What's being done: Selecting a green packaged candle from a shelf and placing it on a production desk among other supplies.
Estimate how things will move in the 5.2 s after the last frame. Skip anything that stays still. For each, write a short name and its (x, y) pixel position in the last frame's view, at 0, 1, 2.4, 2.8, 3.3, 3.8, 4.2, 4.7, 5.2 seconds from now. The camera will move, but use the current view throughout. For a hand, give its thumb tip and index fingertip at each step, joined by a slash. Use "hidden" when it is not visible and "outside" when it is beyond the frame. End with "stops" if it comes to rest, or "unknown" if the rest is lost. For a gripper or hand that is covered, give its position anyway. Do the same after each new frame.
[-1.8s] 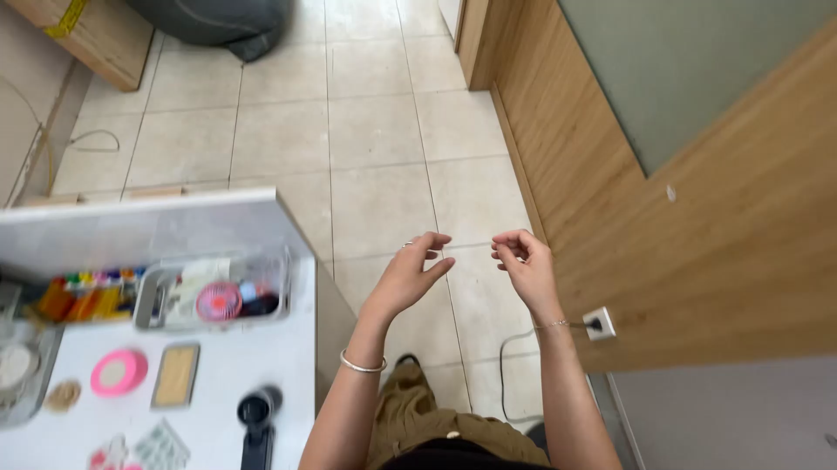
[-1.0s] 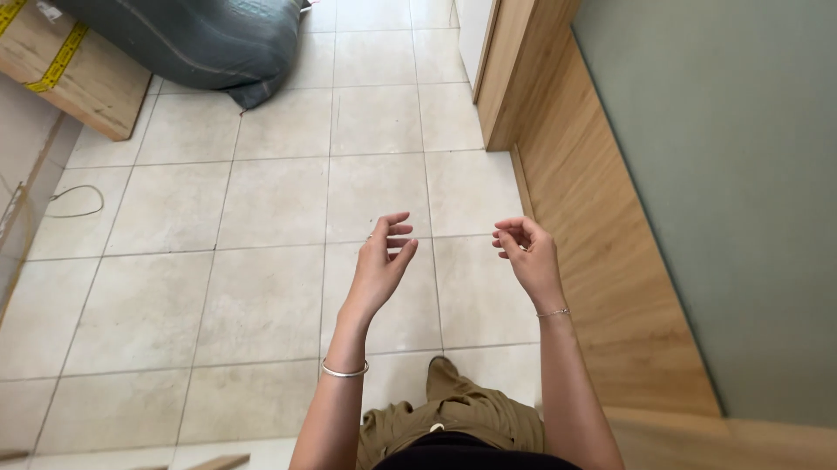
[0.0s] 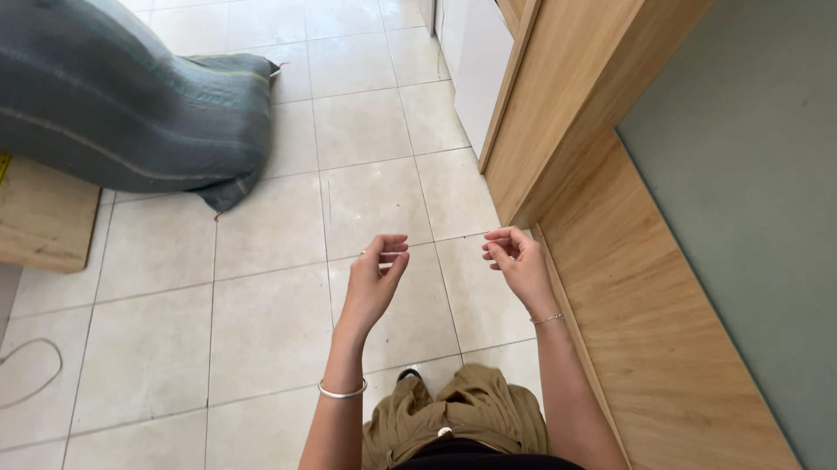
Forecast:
left hand: (405, 252)/(404, 238) (412, 10)/(412, 10) outside outside outside outside outside outside outside
right hand: (491, 243)/(486, 240) (475, 20)/(471, 22) outside outside outside outside outside outside outside

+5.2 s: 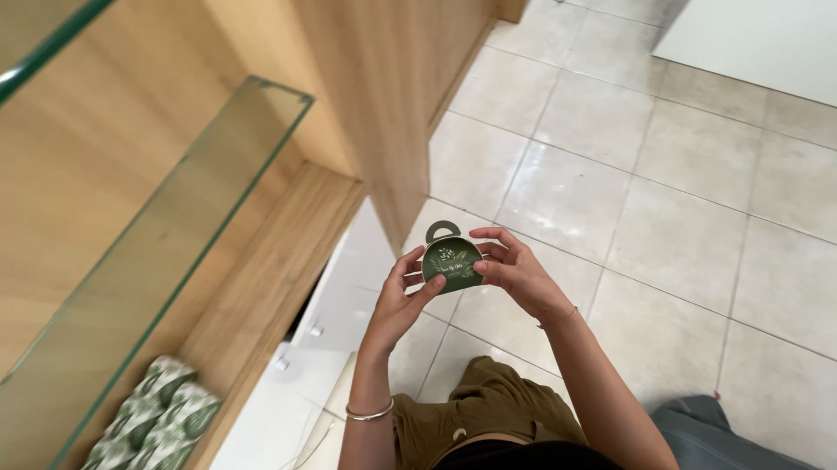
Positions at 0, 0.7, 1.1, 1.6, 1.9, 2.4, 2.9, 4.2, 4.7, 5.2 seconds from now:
green and white leaf-patterned candle box: (451, 261) (628, 173) (632, 54) outside outside outside outside outside outside outside
left hand: (444, 278)/(424, 249) (615, 171)/(603, 148) (628, 34)/(614, 26) outside outside outside outside outside outside outside
right hand: (476, 265)/(469, 236) (656, 178)/(655, 162) (650, 51)/(659, 45) outside outside outside outside outside outside outside

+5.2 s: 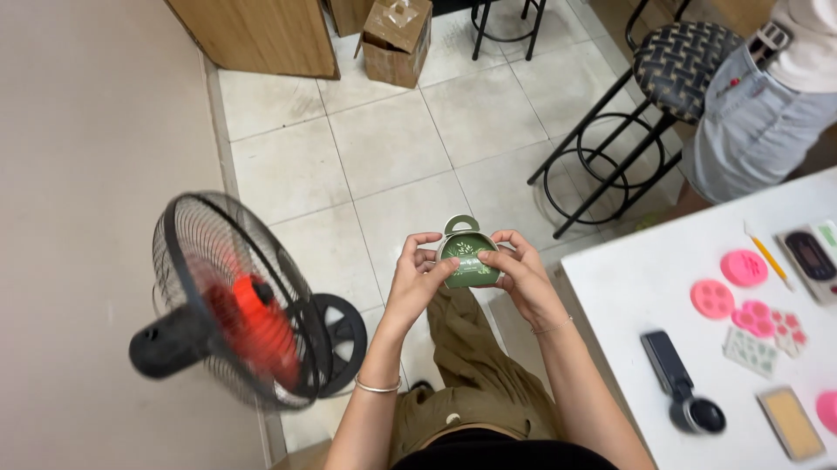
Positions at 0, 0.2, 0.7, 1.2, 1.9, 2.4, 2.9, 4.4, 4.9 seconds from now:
green and white leaf-patterned candle box: (467, 257) (469, 180) (500, 68) outside outside outside outside outside outside
left hand: (455, 261)/(440, 237) (457, 177)/(442, 161) (492, 53)/(481, 47) outside outside outside outside outside outside
right hand: (486, 251)/(489, 240) (486, 164)/(490, 159) (516, 44)/(520, 43) outside outside outside outside outside outside

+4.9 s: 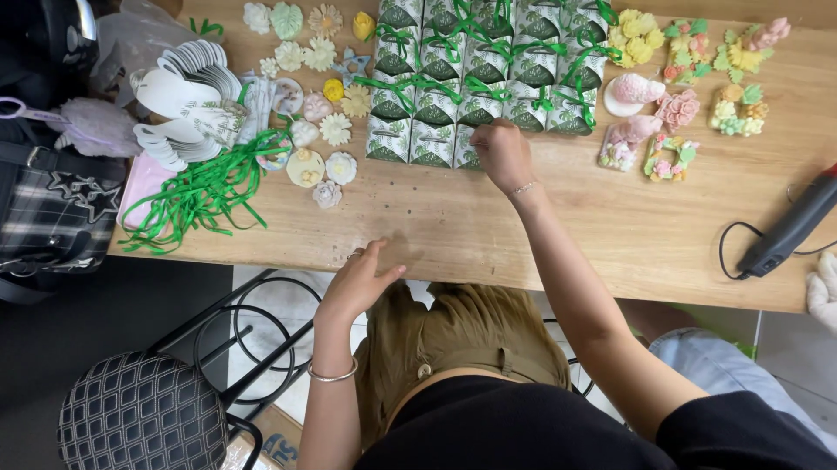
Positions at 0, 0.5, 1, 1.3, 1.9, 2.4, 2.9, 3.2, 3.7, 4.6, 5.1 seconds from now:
left hand: (403, 269)/(381, 240) (403, 261)/(381, 235) (411, 271)/(388, 251) (397, 292)/(377, 273) outside outside outside outside outside outside outside
right hand: (481, 145)/(474, 139) (477, 145)/(470, 138) (458, 195)/(454, 169) (401, 195)/(393, 190) (284, 439)/(275, 437) outside outside outside outside outside outside

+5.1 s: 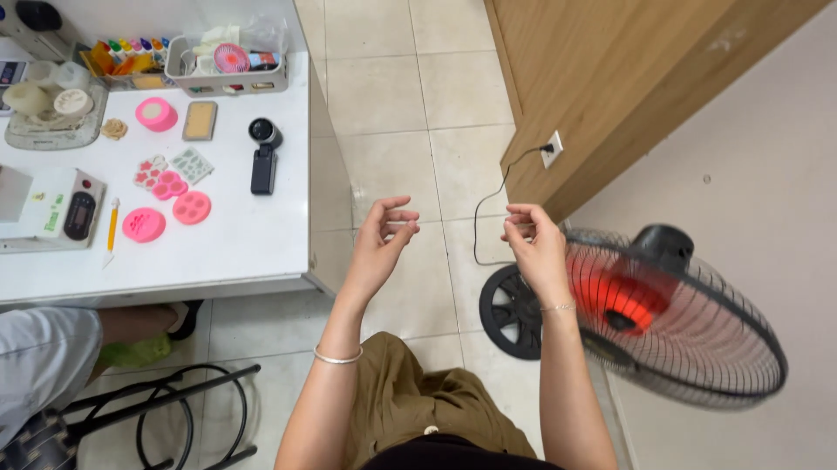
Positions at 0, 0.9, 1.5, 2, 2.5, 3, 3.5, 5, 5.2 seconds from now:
left hand: (412, 224)/(407, 201) outside outside outside outside outside outside outside outside
right hand: (507, 222)/(510, 207) outside outside outside outside outside outside outside outside

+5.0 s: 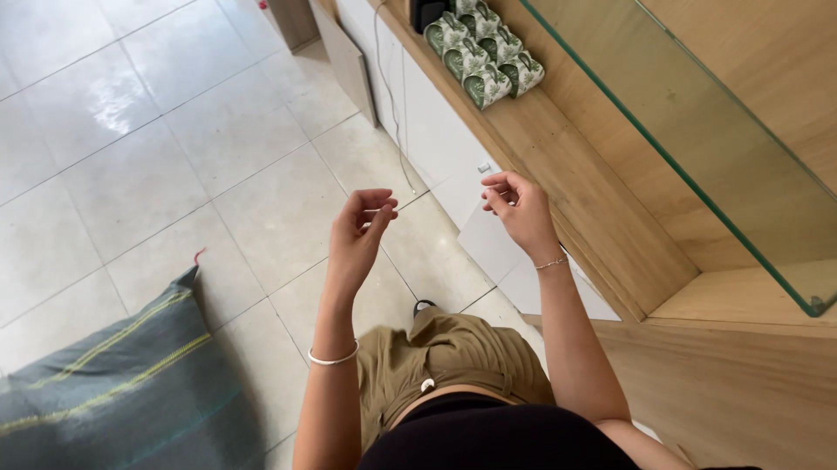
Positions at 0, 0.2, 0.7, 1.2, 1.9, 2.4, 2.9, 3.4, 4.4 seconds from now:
green and white leaf-patterned candle box: (487, 87) (487, 87) (487, 87) (485, 83) (477, 83) (485, 233) outside outside outside
left hand: (388, 205)/(387, 196) (407, 159)/(409, 148) (405, 42)/(412, 35) (406, 14)/(415, 11) (480, 67)/(508, 62) (494, 220)/(524, 230) outside outside outside
right hand: (488, 191)/(482, 185) (503, 167)/(500, 162) (497, 98)/(504, 93) (496, 87)/(498, 85) (494, 93)/(503, 90) (494, 245)/(526, 255) outside outside outside

